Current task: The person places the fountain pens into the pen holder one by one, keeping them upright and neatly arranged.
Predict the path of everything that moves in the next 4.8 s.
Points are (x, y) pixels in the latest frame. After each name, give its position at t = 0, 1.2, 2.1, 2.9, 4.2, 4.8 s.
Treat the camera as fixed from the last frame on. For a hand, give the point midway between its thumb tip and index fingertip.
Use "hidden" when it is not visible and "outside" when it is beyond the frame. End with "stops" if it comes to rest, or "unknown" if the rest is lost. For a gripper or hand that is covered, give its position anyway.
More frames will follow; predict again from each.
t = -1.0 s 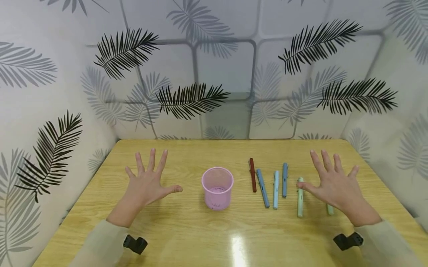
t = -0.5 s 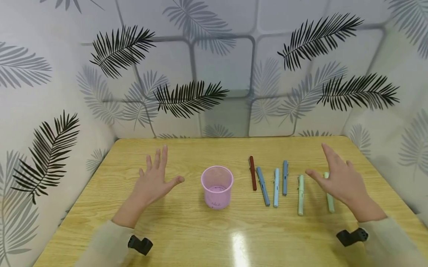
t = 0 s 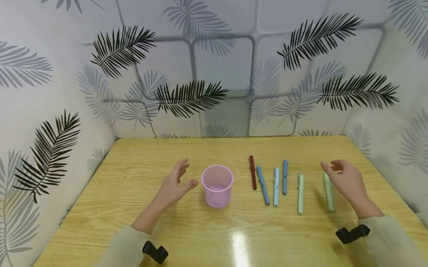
light green fountain pen: (328, 192) (330, 192) (325, 185) (310, 172) (269, 159) (247, 154)
left hand: (195, 166) (213, 174) stops
right hand: (319, 161) (318, 182) (313, 173) (302, 159) (267, 150) (246, 147)

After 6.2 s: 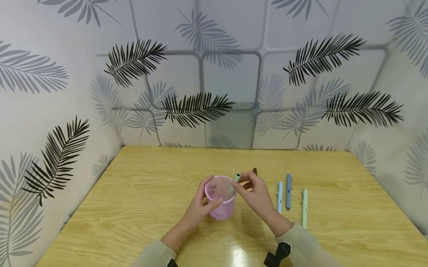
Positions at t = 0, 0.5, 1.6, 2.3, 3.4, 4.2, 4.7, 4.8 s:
right hand: (234, 178) (241, 177) (270, 184) (285, 184) (299, 196) (301, 197) (298, 192) (297, 190)

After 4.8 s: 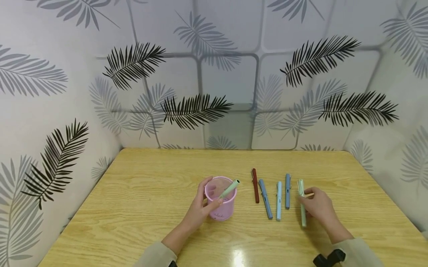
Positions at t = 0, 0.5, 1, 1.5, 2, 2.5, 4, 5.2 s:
light green fountain pen: (302, 202) (291, 196) (276, 191) (262, 184) (244, 176) (236, 184) (231, 191) (231, 191)
right hand: (296, 190) (287, 182) (273, 179) (258, 174) (244, 168) (237, 176) (247, 185) (282, 182)

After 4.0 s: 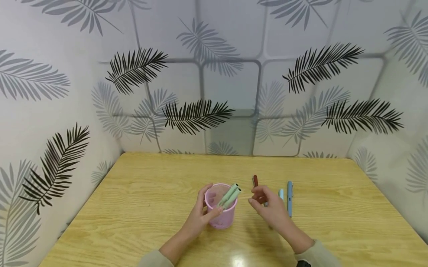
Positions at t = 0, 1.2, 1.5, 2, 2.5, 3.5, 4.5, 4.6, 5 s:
blue fountain pen: (290, 199) (290, 199) (290, 199) (290, 196) (291, 195) (290, 188) (267, 181) (264, 181) (254, 182)
right hand: (249, 192) (284, 189) (284, 189) (285, 191) (287, 193) (285, 186) (264, 181) (262, 181) (252, 183)

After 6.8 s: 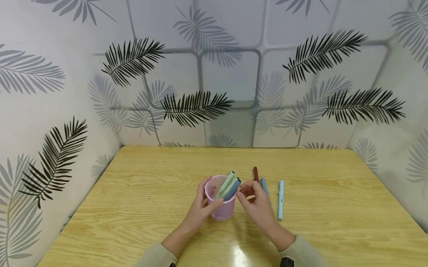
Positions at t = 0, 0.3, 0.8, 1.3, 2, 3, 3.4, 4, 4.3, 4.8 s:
light blue fountain pen: (281, 200) (281, 200) (281, 200) (281, 200) (280, 198) (281, 198) (282, 195) (277, 188) (274, 186) (265, 182)
right hand: (239, 186) (244, 183) (255, 182) (266, 184) (277, 187) (278, 188) (278, 184) (274, 176) (272, 175) (264, 173)

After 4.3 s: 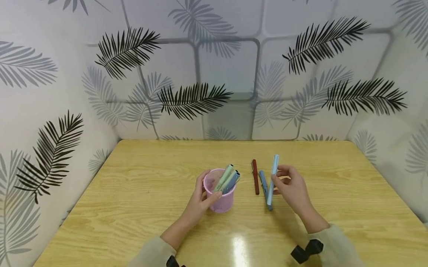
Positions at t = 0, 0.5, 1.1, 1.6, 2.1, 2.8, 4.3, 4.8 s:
light blue fountain pen: (272, 180) (263, 176) (249, 171) (236, 176) (232, 180) (231, 184) stops
right hand: (270, 169) (262, 167) (251, 165) (238, 171) (234, 179) (236, 181) (260, 178) (262, 183)

